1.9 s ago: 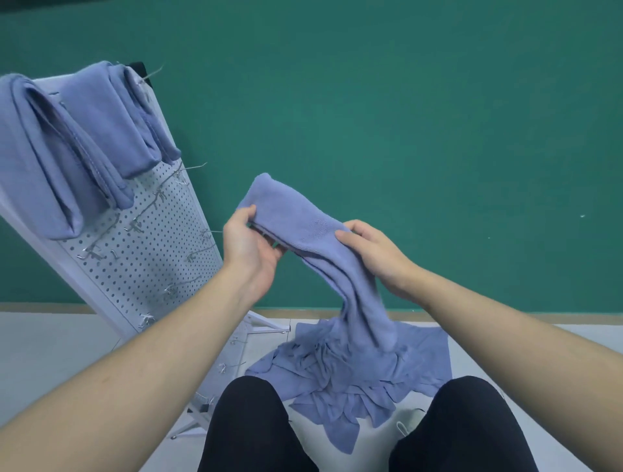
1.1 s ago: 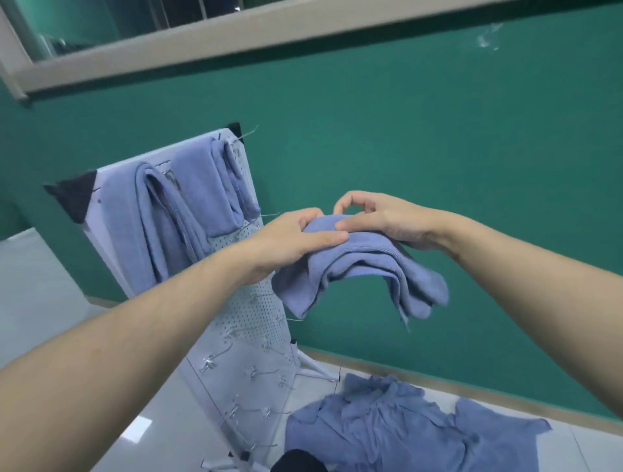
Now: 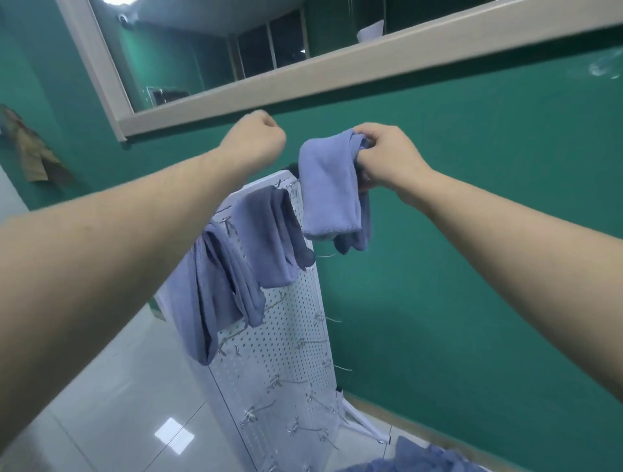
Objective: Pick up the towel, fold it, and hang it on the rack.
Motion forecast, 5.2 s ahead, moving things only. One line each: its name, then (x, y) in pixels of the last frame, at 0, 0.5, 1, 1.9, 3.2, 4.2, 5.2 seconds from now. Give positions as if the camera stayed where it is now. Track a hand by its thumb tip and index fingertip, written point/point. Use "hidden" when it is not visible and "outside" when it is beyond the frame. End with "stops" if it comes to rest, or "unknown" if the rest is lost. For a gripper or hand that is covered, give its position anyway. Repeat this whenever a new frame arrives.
lavender-blue towel: (334, 185) (306, 183) (293, 199) (294, 208) (306, 226) stops
left hand: (272, 134)/(279, 140) (270, 144)/(279, 165) (277, 183)/(278, 186) (282, 186)/(279, 169) (332, 190)/(324, 188) (451, 450)/(449, 440) outside/(454, 469)
right hand: (360, 157)/(339, 152) (318, 153)/(306, 153) (272, 182)/(281, 187) (283, 178)/(277, 172) (333, 230)/(340, 229) (502, 464)/(497, 460) outside

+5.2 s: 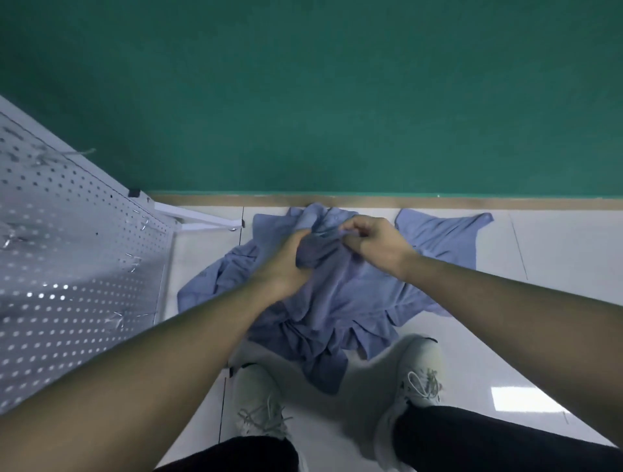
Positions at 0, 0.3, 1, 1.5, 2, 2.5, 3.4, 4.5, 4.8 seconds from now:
lavender-blue towel with yoga logo: (329, 272) (360, 261) hidden hidden hidden hidden hidden hidden hidden
left hand: (313, 267)/(314, 231) (336, 237)/(340, 211) unknown
right hand: (345, 240)/(339, 237) (365, 187)/(344, 189) unknown

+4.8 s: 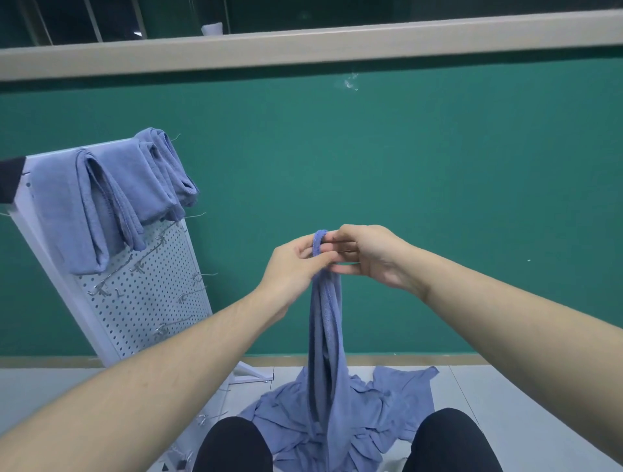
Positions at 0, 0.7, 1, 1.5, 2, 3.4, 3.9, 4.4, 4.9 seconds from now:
lavender-blue towel with yoga logo: (328, 341) (320, 327) (320, 329) (328, 326) (329, 340) (347, 347) (329, 322) (353, 326) (334, 343)
left hand: (332, 252)/(337, 238) (305, 239)/(318, 245) (298, 235)/(310, 240) (289, 235)/(299, 240) (300, 238)/(303, 243) (325, 281)/(323, 275) (302, 259)/(296, 254) (323, 280)/(319, 269) (314, 276)/(316, 271)
right hand: (331, 238)/(320, 242) (327, 262)/(334, 244) (340, 265)/(364, 264) (347, 246)/(347, 233) (347, 228)/(349, 245) (342, 245)/(338, 254) (340, 269)/(329, 275) (342, 254)/(331, 258) (335, 272)/(332, 294)

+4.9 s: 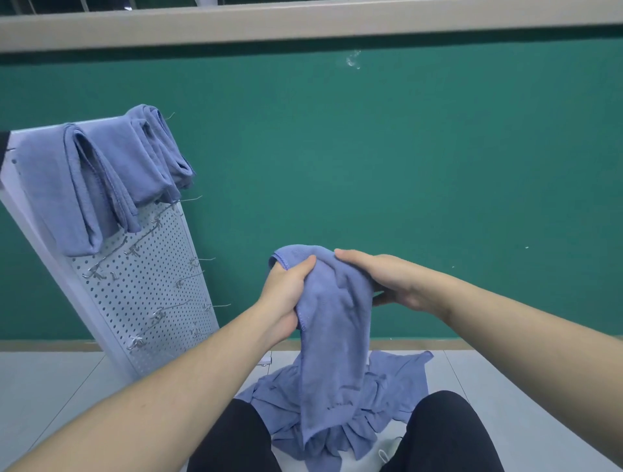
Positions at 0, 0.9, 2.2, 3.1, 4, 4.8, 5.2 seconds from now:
lavender-blue towel with yoga logo: (333, 326) (342, 309) (330, 318) (338, 308) (351, 318) (341, 302) (329, 321)
left hand: (314, 259)/(315, 254) (329, 279)/(312, 250) (307, 266)/(284, 253) (305, 276)/(308, 254) (310, 274)/(316, 252) (317, 255)/(313, 257) (313, 246)/(306, 247)
right hand: (335, 255)/(332, 278) (341, 243)/(335, 262) (349, 264)/(365, 265) (360, 261)/(353, 258) (371, 260)/(356, 235) (362, 251)/(372, 250) (335, 245)/(349, 247)

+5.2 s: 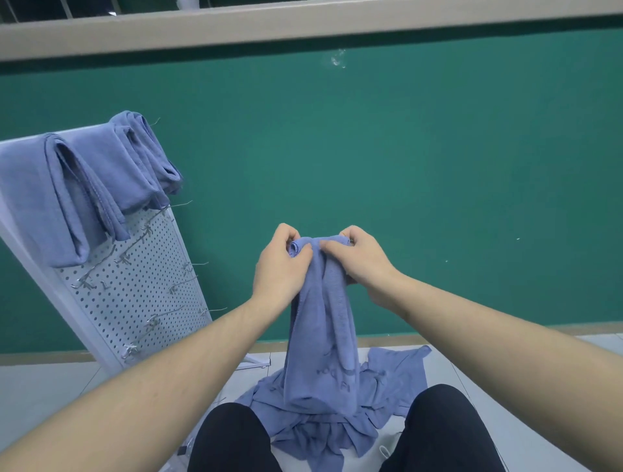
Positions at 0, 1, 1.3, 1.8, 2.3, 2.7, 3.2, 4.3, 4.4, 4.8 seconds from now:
lavender-blue towel with yoga logo: (321, 321) (332, 276) (317, 277) (296, 268) (247, 217) (207, 171) (184, 145) (173, 166) (172, 166) (178, 162)
left hand: (303, 246)/(296, 248) (309, 222)/(312, 218) (274, 227)/(283, 221) (221, 236)/(234, 224) (251, 166)/(235, 175) (203, 121)/(205, 128) (167, 109)/(182, 98) (142, 133)/(150, 121) (143, 135)/(148, 124) (173, 129)/(170, 118)
right hand: (325, 245)/(339, 246) (315, 276)/(322, 266) (316, 293)/(326, 281) (295, 244)/(299, 236) (250, 173)/(253, 160) (223, 152)/(213, 117) (196, 107)/(180, 98) (145, 125)/(153, 128) (147, 132)/(158, 137) (199, 156)/(205, 153)

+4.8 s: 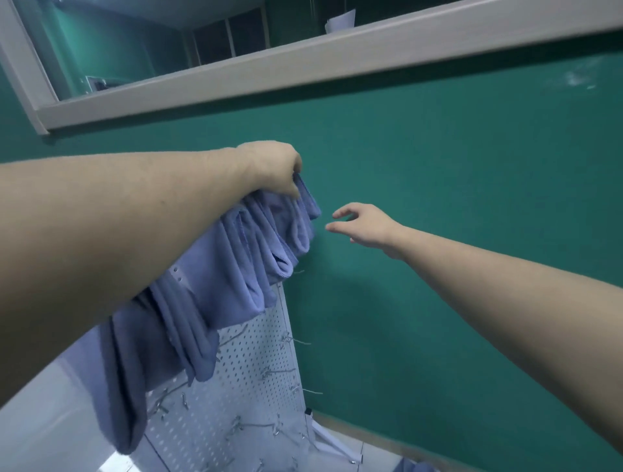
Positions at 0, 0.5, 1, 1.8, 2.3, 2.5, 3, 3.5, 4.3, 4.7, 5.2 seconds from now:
left hand: (298, 192)/(296, 174) (445, 338)/(427, 315) outside/(441, 452) outside outside outside outside outside outside outside outside
right hand: (325, 226)/(332, 219) (474, 348)/(466, 338) (495, 467)/(489, 455) outside outside outside outside outside outside outside outside

